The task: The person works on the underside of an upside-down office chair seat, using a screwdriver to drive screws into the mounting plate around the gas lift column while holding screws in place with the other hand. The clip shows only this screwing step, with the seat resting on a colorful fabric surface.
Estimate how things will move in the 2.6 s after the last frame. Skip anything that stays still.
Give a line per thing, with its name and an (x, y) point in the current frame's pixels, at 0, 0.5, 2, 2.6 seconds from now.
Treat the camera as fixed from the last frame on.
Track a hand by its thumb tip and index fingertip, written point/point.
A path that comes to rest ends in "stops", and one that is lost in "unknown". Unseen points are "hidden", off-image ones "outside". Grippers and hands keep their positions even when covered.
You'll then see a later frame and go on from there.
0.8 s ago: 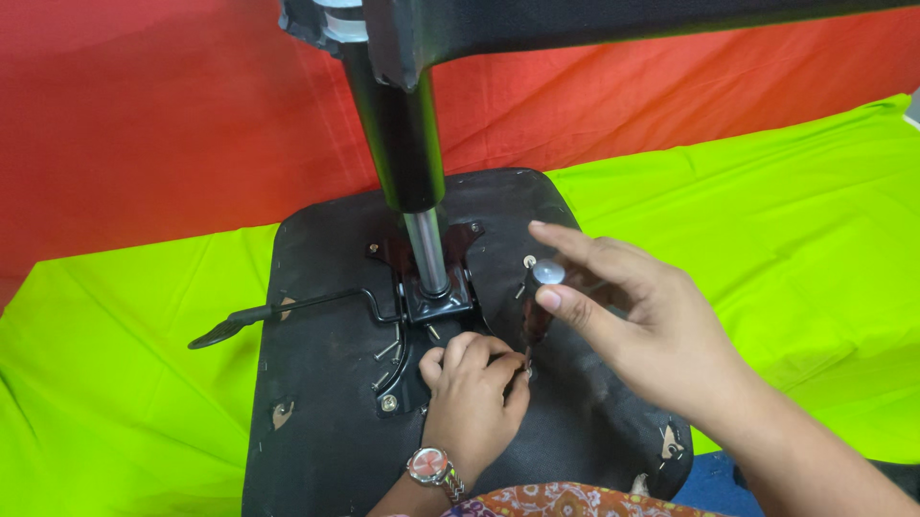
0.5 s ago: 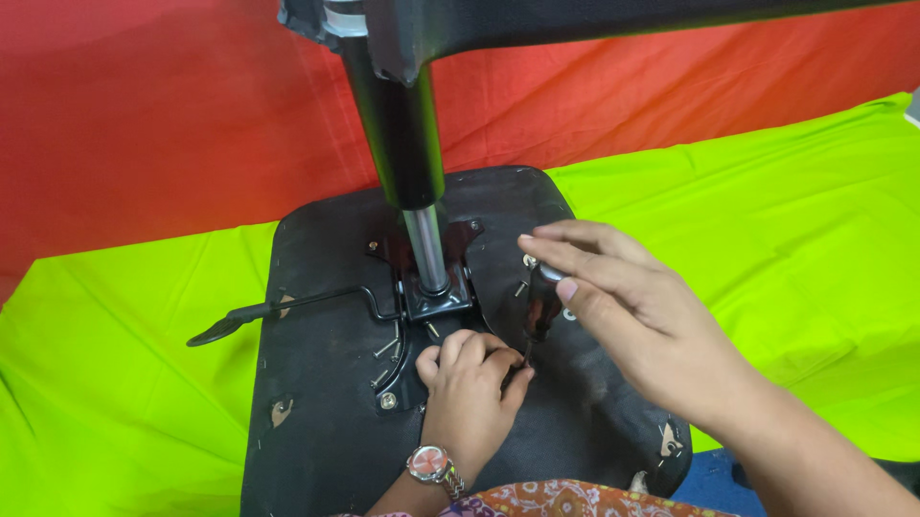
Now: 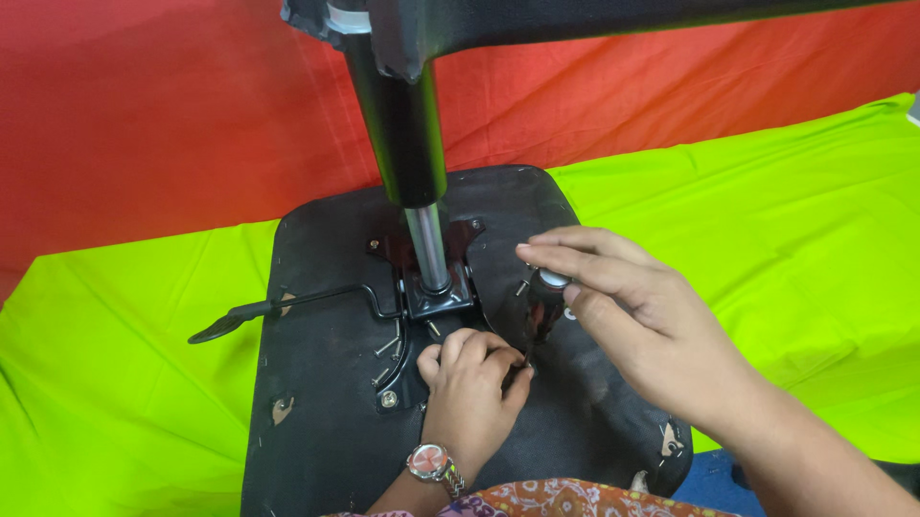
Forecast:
right hand: (563, 295)/(526, 259) (553, 310)/(523, 252) (545, 307)/(536, 257) (556, 310)/(532, 242)

